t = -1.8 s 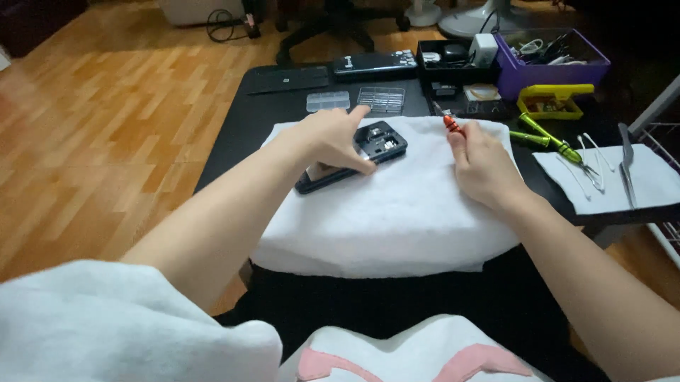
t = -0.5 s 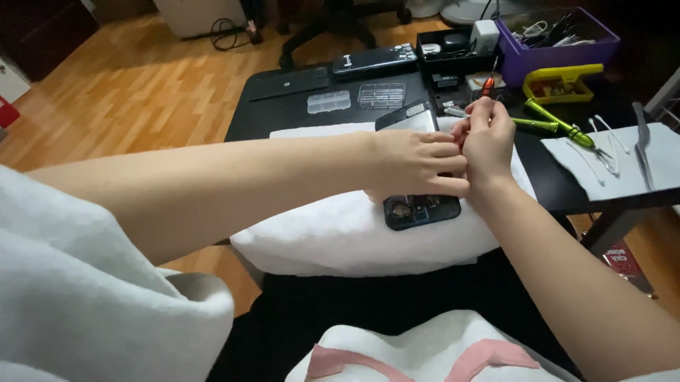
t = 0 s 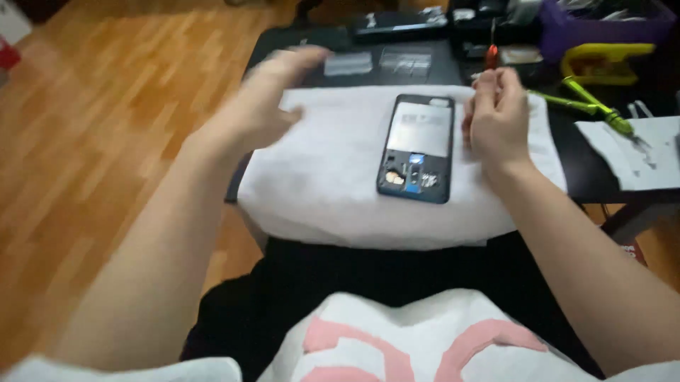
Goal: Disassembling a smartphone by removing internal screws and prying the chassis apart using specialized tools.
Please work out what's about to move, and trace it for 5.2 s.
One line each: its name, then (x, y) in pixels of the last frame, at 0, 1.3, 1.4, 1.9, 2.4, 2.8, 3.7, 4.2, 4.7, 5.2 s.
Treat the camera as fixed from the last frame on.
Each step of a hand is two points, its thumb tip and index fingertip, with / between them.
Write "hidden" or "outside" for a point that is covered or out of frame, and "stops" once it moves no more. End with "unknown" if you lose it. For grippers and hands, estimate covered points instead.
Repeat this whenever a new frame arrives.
dark blue opened smartphone: (418, 146) (418, 146) (418, 146) (418, 146) (418, 146) (418, 146) (418, 146) (389, 125) (402, 118) (402, 119)
red precision screwdriver: (491, 66) (407, 221) (400, 234) (341, 342) (374, 276) (392, 270) (407, 212) (437, 228) (436, 207) (433, 198)
left hand: (302, 119)/(334, 63) (173, 241)/(134, 242) (146, 273)/(102, 291) (288, 311)/(257, 280) (330, 229)/(323, 243) (352, 235)/(338, 217) (344, 144)/(369, 116) (368, 157)/(367, 140) (400, 131)/(390, 115) (401, 131)/(392, 124)
right hand: (488, 70)/(479, 88) (396, 236)/(366, 181) (388, 286)/(350, 223) (345, 338)/(306, 324) (366, 275)/(358, 282) (382, 262)/(373, 271) (416, 224)/(396, 196) (419, 222)/(396, 207) (418, 205)/(403, 178) (417, 199)/(407, 160)

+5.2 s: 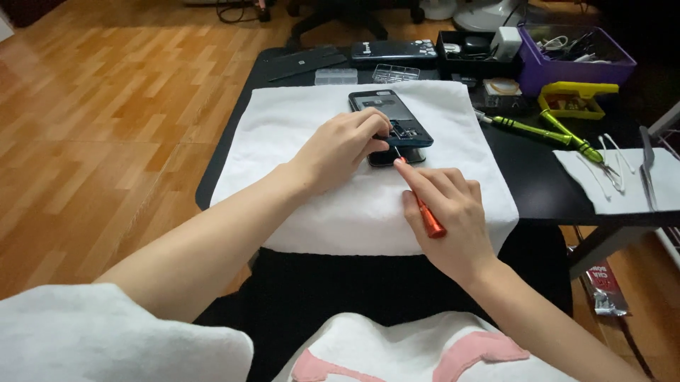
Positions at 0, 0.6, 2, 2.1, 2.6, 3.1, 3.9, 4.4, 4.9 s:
red precision screwdriver: (418, 194) (420, 184) (426, 184) (425, 189) (431, 205) (426, 190) (482, 141) (432, 195) (432, 188)
left hand: (390, 143)/(382, 138) (392, 158)/(383, 148) (394, 168)/(398, 142) (399, 162)/(413, 128) (406, 160)/(411, 129) (408, 162)/(410, 138) (407, 155)/(413, 133) (410, 151)/(414, 128) (413, 159)/(413, 138)
right hand: (404, 195)/(395, 163) (405, 177)/(401, 163) (413, 178)/(400, 176) (412, 182)/(400, 179) (419, 205)/(406, 191) (415, 185)/(405, 178) (466, 141)/(440, 145) (422, 199)/(413, 179) (419, 190)/(409, 177)

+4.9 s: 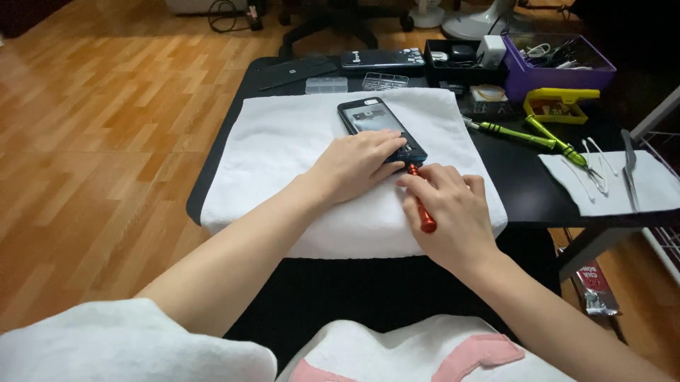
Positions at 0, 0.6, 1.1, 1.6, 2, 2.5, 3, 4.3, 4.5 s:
dark blue opened smartphone: (379, 129) (376, 124) (378, 122) (381, 88) (377, 91) (373, 110) (364, 122) (375, 126) (374, 127)
red precision screwdriver: (420, 194) (426, 173) (462, 151) (388, 147) stops
left hand: (402, 165)/(402, 144) (398, 164)/(402, 148) (393, 142)/(400, 123) (390, 83)/(397, 70) (390, 80)/(394, 67) (387, 129)/(395, 104) (358, 111)/(363, 98) (337, 124)/(343, 124) (325, 131)/(331, 131)
right hand: (409, 196)/(399, 183) (416, 170)/(400, 171) (464, 158)/(443, 127) (358, 127)/(415, 75) (389, 79)/(426, 74) (392, 132)/(410, 104) (401, 146)/(406, 107) (375, 138)/(371, 128) (370, 130)/(368, 131)

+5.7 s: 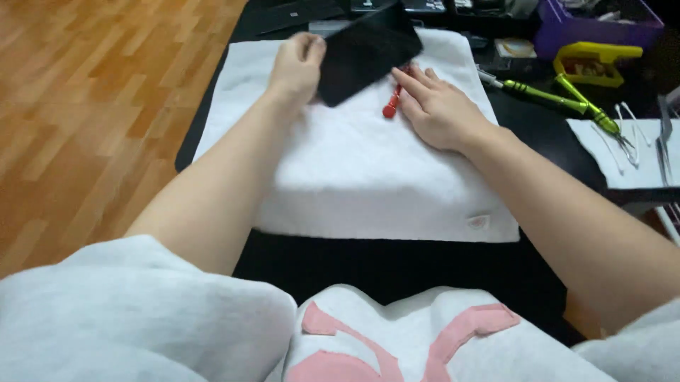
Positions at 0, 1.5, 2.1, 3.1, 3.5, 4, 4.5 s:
dark blue opened smartphone: (364, 53) (367, 88) (376, 84) (370, 95) (365, 73) (368, 74) (369, 80)
left hand: (321, 38)/(325, 44) (373, 105)/(361, 103) (376, 111)/(354, 112) (331, 113)/(339, 103) (365, 105)/(349, 87) (352, 97)/(350, 110) (364, 108)/(349, 113)
right hand: (400, 92)/(394, 69) (388, 81)/(377, 82) (401, 90)/(419, 61) (393, 90)/(399, 64) (375, 81)/(398, 46) (361, 87)/(402, 45) (370, 92)/(410, 51)

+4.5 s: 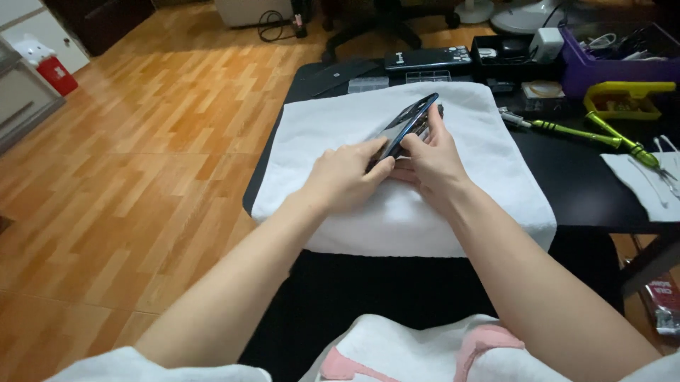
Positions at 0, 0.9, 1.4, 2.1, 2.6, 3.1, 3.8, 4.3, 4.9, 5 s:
dark blue opened smartphone: (403, 132) (399, 131) (404, 137) (397, 153) (399, 158) (397, 161) (398, 157) stops
red precision screwdriver: hidden (460, 129) (458, 167) (438, 203) (437, 200) (433, 205) (427, 216) (417, 208) (428, 197) (429, 199)
left hand: (398, 156)/(386, 159) (397, 150)/(385, 137) (394, 162)/(382, 150) (373, 198)/(377, 148) (372, 210)/(375, 154) (367, 205)/(374, 151) (372, 192)/(373, 153) (369, 173)/(373, 148) (369, 182)/(374, 152) (370, 186)/(376, 153)
right hand: (403, 141)/(438, 104) (464, 130)/(475, 120) (499, 169)/(482, 166) (457, 225)/(433, 194) (463, 216)/(429, 191) (438, 214)/(430, 225) (434, 227)/(424, 207) (421, 219)/(411, 191) (422, 209)/(407, 188) (424, 211)/(410, 192)

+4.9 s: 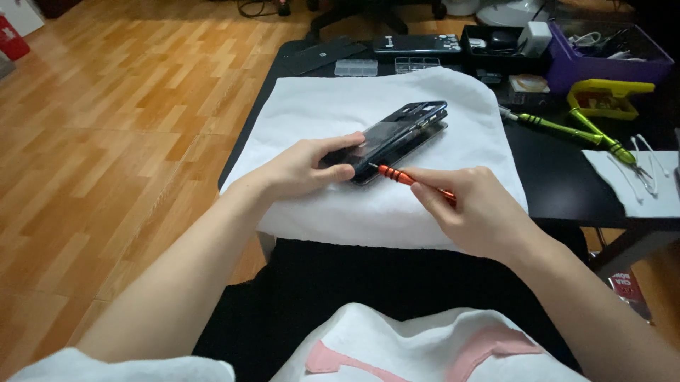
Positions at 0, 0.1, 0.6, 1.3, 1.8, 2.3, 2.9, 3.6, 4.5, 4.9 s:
dark blue opened smartphone: (391, 139) (390, 140) (390, 142) (391, 140) (390, 139) (393, 137) (390, 125) (391, 136) (385, 116) (385, 120)
red precision screwdriver: (421, 185) (422, 186) (423, 185) (428, 188) (422, 153) (414, 166) (393, 184) (393, 182) (381, 161) (381, 160)
left hand: (358, 167)/(363, 136) (358, 172)/(365, 138) (360, 177)/(364, 138) (363, 173)/(364, 139) (363, 172)/(362, 138) (363, 164)/(363, 134) (352, 153)/(364, 129) (359, 175)/(371, 136) (355, 142)/(367, 122) (358, 143)/(370, 118)
right hand: (412, 197)/(396, 175) (414, 200)/(399, 180) (416, 188)/(403, 174) (428, 197)/(408, 180) (426, 156)/(408, 147) (412, 171)/(396, 162) (398, 203)/(375, 143) (384, 191)/(365, 158) (379, 162)/(375, 145) (378, 156)/(381, 172)

